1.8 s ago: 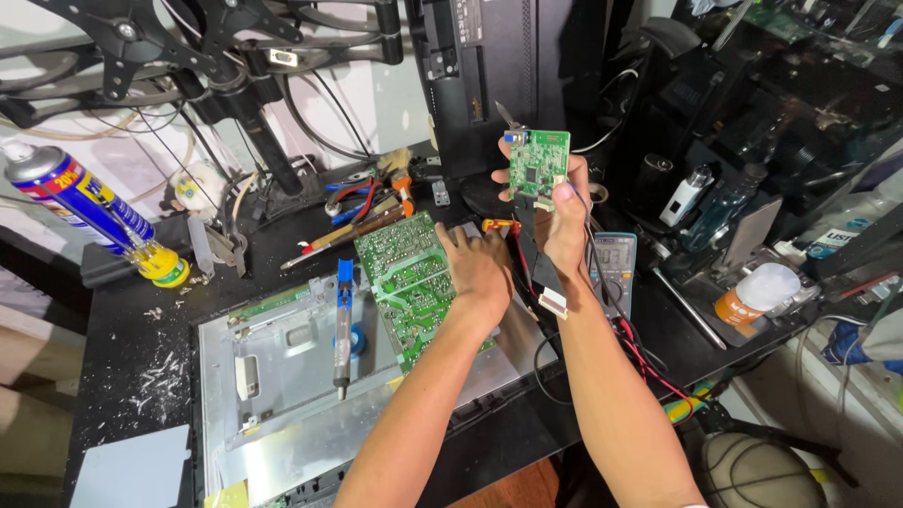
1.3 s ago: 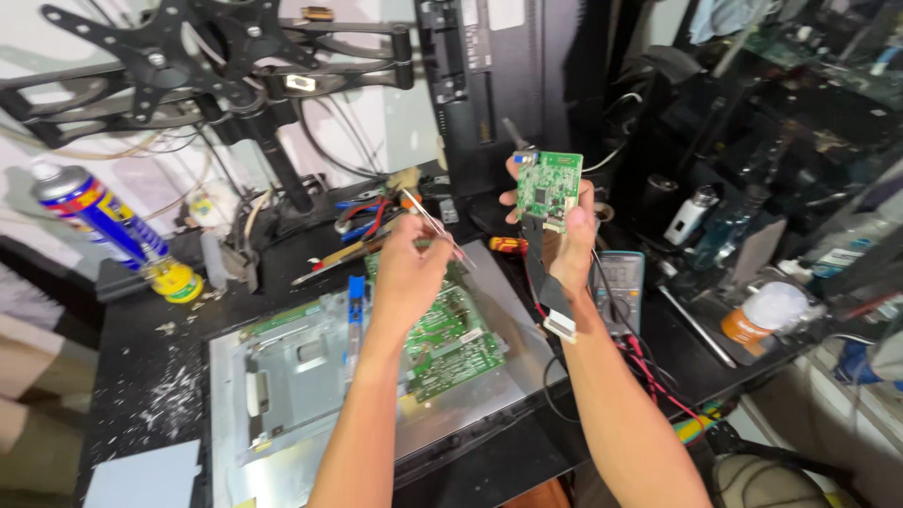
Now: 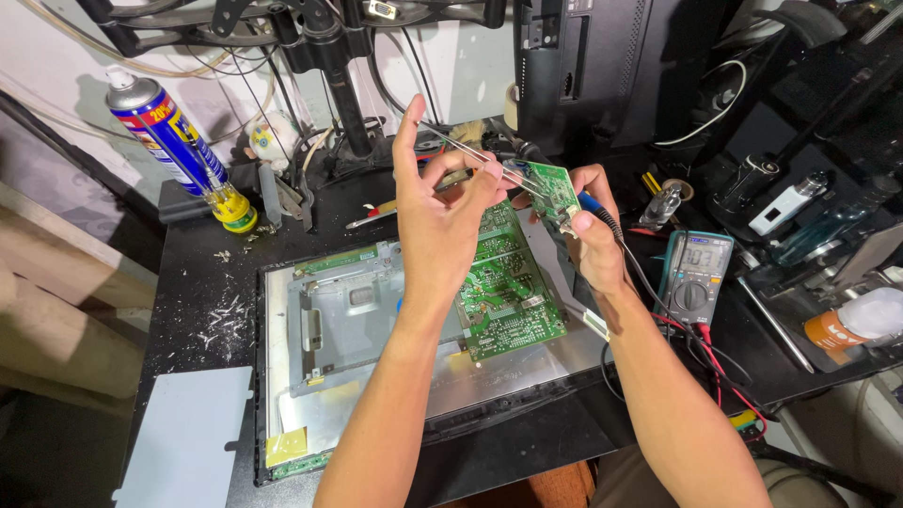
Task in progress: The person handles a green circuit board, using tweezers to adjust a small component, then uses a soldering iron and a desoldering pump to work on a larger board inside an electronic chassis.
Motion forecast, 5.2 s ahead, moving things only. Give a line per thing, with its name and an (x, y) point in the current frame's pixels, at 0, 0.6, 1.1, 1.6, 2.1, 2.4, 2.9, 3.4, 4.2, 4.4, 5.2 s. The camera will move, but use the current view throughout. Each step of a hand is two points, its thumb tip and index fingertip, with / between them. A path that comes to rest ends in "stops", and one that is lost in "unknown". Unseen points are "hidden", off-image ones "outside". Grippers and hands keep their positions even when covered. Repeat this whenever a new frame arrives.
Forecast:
small green circuit board with ribbon cable: (550, 193) (549, 197) (549, 199) (541, 199) (532, 209) (529, 208) (545, 200) (546, 199) (545, 192) (542, 192) (559, 179)
blue-handled soldering iron: (576, 193) (571, 194) (571, 192) (561, 185) (553, 191) (551, 193) (568, 187) (566, 187) (571, 186) (568, 186) (570, 174)
left hand: (494, 168)/(419, 102) (494, 168)/(420, 99) (502, 170)/(429, 97) (500, 170)/(430, 90) (491, 178)/(434, 98) (500, 185)/(449, 99) (498, 172)/(434, 97) (498, 167)/(432, 100) (510, 182)/(466, 124) (503, 176)/(458, 118) (470, 167)/(410, 103)
right hand: (576, 215)/(569, 195) (571, 219)/(569, 191) (570, 219)/(570, 193) (564, 224)/(569, 195) (550, 231)/(561, 202) (549, 237)/(559, 205) (563, 219)/(568, 192) (565, 220)/(569, 191) (562, 214)/(574, 189) (555, 216)/(571, 191) (579, 201)/(582, 181)

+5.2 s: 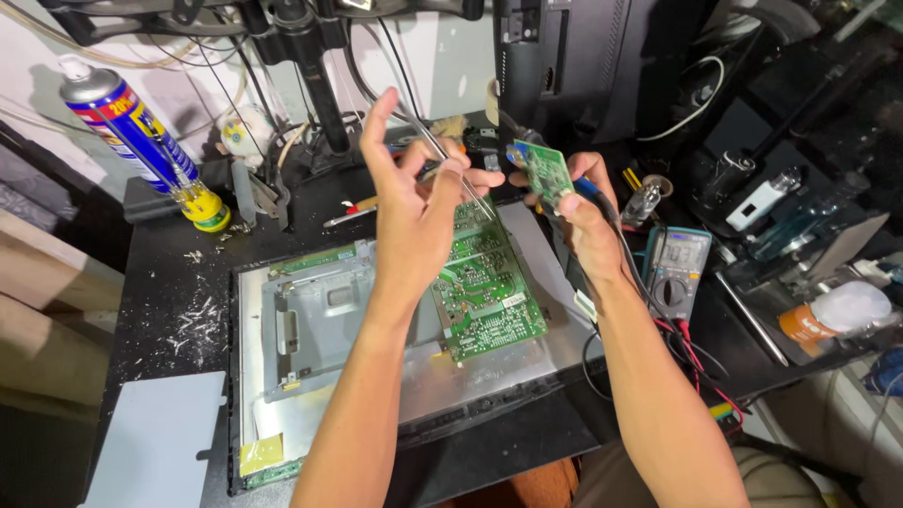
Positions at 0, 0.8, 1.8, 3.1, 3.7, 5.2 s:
small green circuit board with ribbon cable: (545, 174) (518, 184) (449, 241) (465, 251) (472, 270) (471, 274)
blue-handled soldering iron: (556, 168) (575, 158) (503, 210) (536, 201) (552, 185) (551, 179)
metal tweezers: (449, 162) (478, 170) (410, 247) (397, 258) (417, 264) hidden
left hand: (452, 161)/(389, 94) (497, 197)/(493, 162) (420, 265)/(434, 242) (438, 266)/(420, 243) (444, 273)/(427, 258) (372, 307)/(390, 286)
right hand: (565, 196)/(568, 175) (498, 231)/(565, 191) (433, 288)/(498, 245) (497, 219)/(529, 219) (592, 187)/(547, 164) (573, 167)/(546, 172)

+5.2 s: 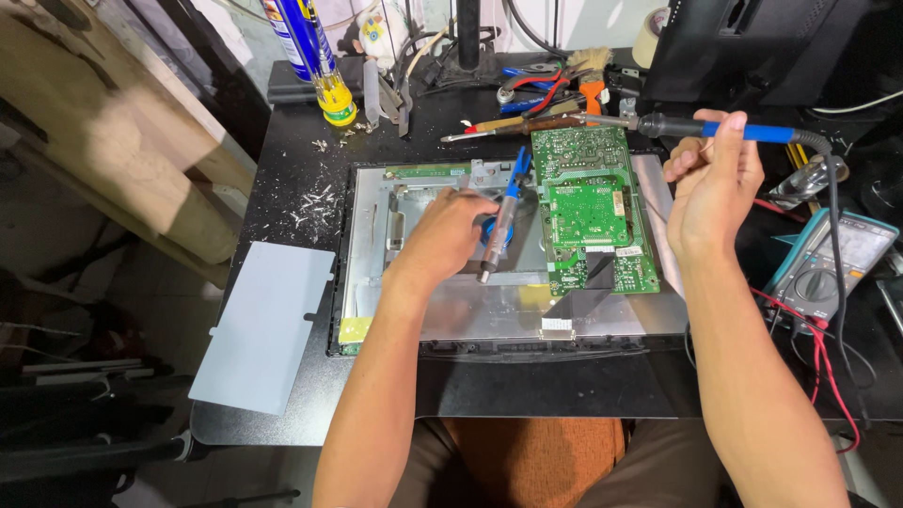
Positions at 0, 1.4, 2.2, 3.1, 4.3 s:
blue-handled soldering iron: (708, 128) (711, 138) (708, 162) (703, 165) (700, 165)
blue solder wire spool: (494, 231) (428, 171) (518, 209) stops
left hand: (475, 228)/(496, 212) (441, 171)/(441, 157) (543, 206)/(546, 197) (550, 210)/(545, 192) (551, 210)/(546, 192)
right hand: (743, 117)/(704, 120) (754, 122)/(711, 136) (747, 139)/(704, 163) (723, 140)/(693, 166) (719, 142)/(689, 167)

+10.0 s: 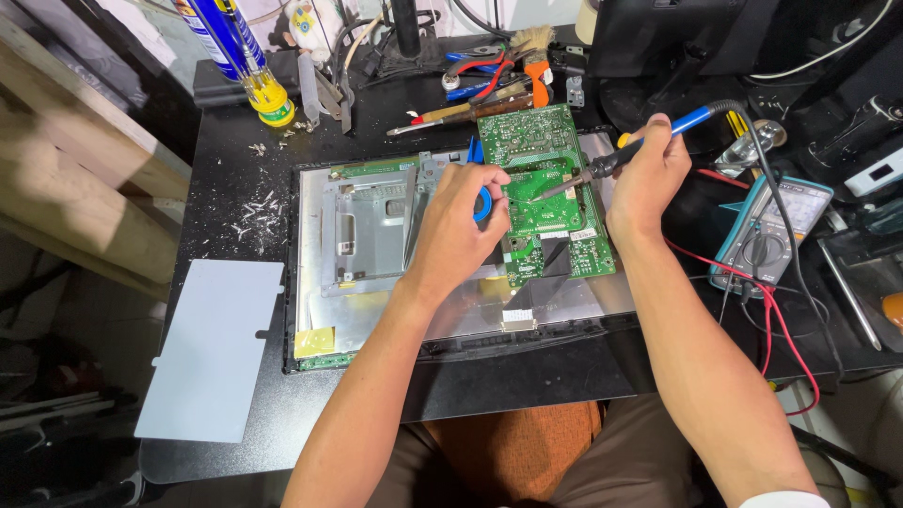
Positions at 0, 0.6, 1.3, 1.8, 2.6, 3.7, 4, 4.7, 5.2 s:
small green circuit board with ribbon cable: (542, 200) (542, 200) (543, 197) (534, 197) (701, 92) (688, 100) (684, 103) (628, 112) (522, 202)
blue-handled soldering iron: (646, 143) (653, 139) (605, 130) (562, 169) (661, 58) (629, 72) (627, 78) (666, 108) (555, 169)
blue solder wire spool: (481, 203) (470, 196) (424, 172) (420, 174) (417, 175) (430, 178) (432, 179) (434, 181) (441, 181)
left hand: (502, 205)/(502, 179) (491, 196)/(490, 171) (440, 165)/(432, 148) (439, 164)/(430, 148) (436, 165)/(430, 149) (445, 165)/(450, 155) (447, 166)/(449, 157) (449, 168)/(452, 158) (455, 172)/(457, 157)
right hand: (664, 116)/(639, 143) (669, 116)/(645, 140) (557, 184)/(586, 136) (521, 243)/(545, 181) (798, 92)/(688, 50) (789, 101)/(662, 68) (784, 103)/(658, 71) (693, 134)/(652, 108) (509, 246)/(548, 185)

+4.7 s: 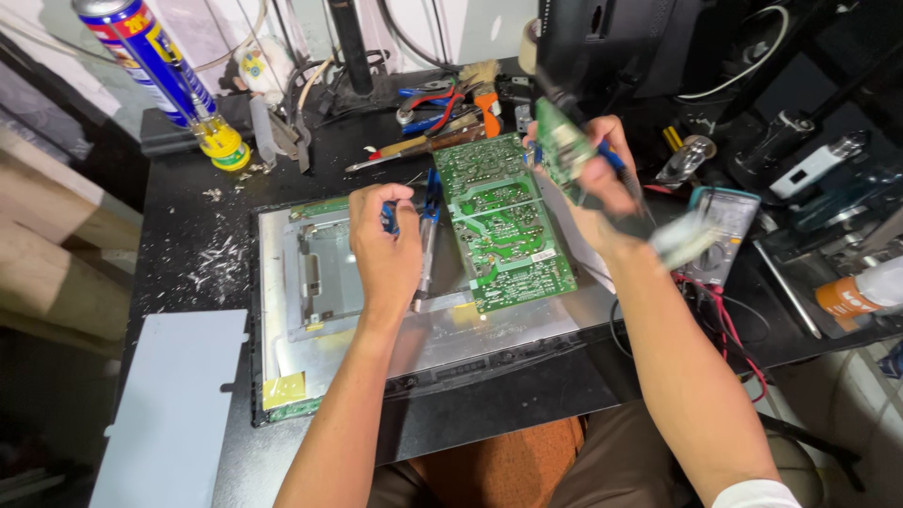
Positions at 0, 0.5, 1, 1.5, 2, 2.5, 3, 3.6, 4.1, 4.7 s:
small green circuit board with ribbon cable: (562, 145) (475, 232) (474, 230) (475, 231) stops
blue-handled soldering iron: (594, 140) (503, 199) (533, 177) (529, 181) (533, 178) (534, 175) (533, 175) (601, 147) (588, 161) (590, 171)
blue solder wire spool: (389, 217) (397, 217) (389, 219) (394, 218) (394, 218) (403, 220) (406, 221) (395, 228) (399, 259) (394, 253)
left hand: (404, 203)/(405, 194) (410, 206)/(410, 193) (413, 202)/(405, 191) (421, 205)/(407, 194) (424, 208)/(408, 196) (432, 210)/(419, 198) (432, 212)/(425, 206) (420, 214)/(414, 208) (431, 251)/(411, 249) (430, 239)/(411, 242)
right hand: (619, 163)/(584, 139) (467, 275)/(498, 215) (493, 223)/(518, 189) (495, 240)/(517, 198) (496, 229)/(517, 194) (501, 212)/(520, 189) (495, 211)/(520, 190) (588, 144)/(592, 106) (588, 156)/(581, 146) (600, 159)/(584, 169)

